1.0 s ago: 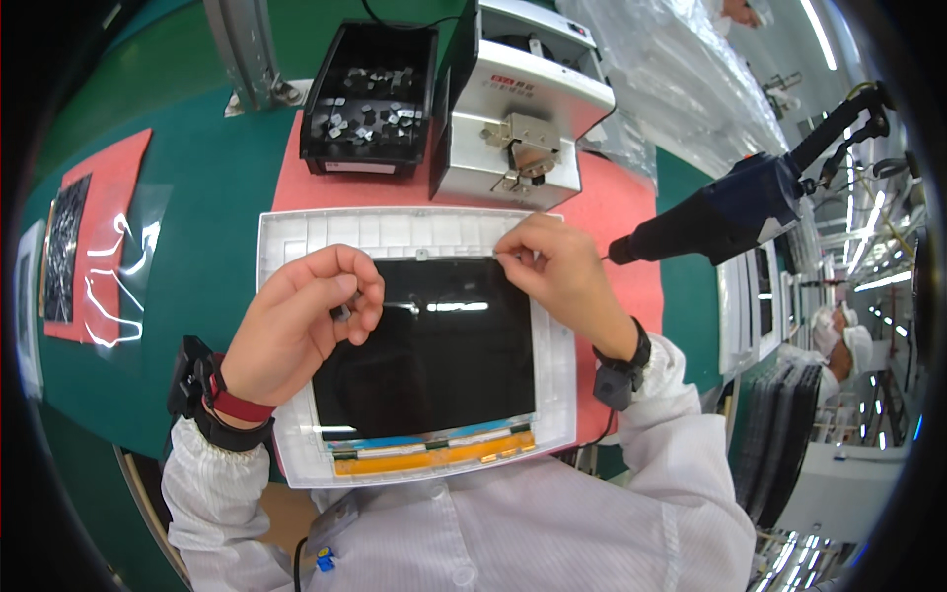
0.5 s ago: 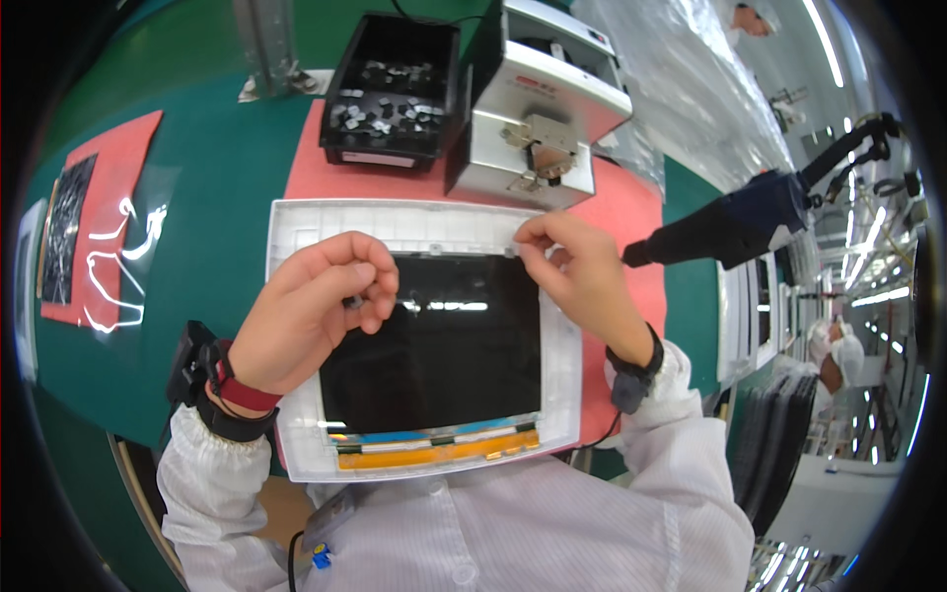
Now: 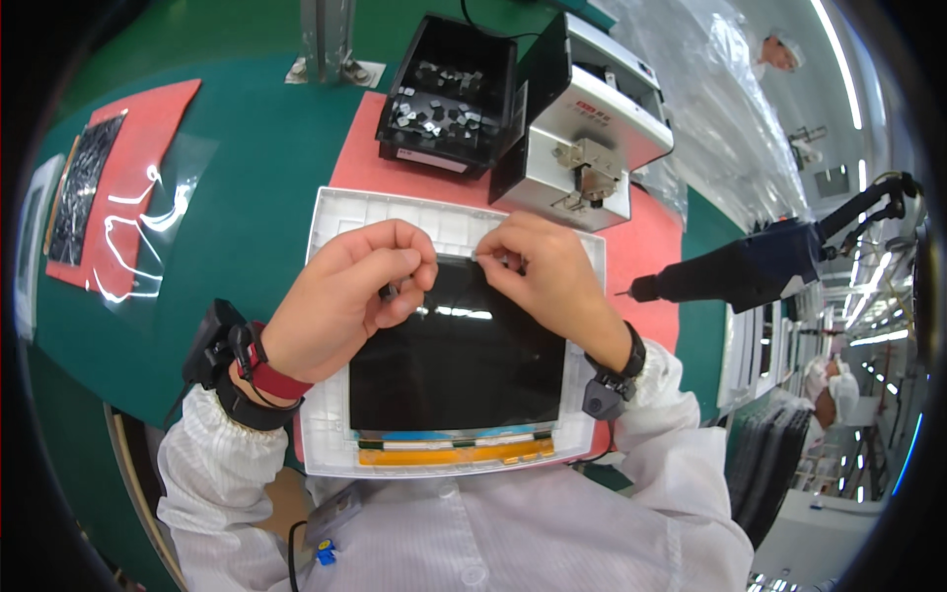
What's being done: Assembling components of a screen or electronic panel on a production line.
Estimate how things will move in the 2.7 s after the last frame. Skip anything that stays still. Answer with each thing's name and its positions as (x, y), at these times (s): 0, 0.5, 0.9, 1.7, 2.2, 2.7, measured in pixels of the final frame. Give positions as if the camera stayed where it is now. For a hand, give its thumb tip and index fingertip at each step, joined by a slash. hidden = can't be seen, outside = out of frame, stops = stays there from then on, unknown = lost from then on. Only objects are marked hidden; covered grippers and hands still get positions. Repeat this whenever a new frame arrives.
handful of small metal clips: (391, 289) (393, 283) (423, 297) (436, 324) (437, 324) hidden
small metal clip: hidden hidden hidden (451, 330) (456, 323) (471, 301)
left hand: (417, 256)/(427, 262) (408, 239)/(428, 253) (398, 218)/(470, 259) (412, 243)/(488, 282) (408, 244)/(486, 271) (463, 306)/(474, 319)
right hand: (491, 262)/(494, 255) (497, 256)/(498, 248) (526, 289)/(518, 272) (478, 335)/(472, 323) (471, 317)/(469, 304) (479, 302)/(473, 298)

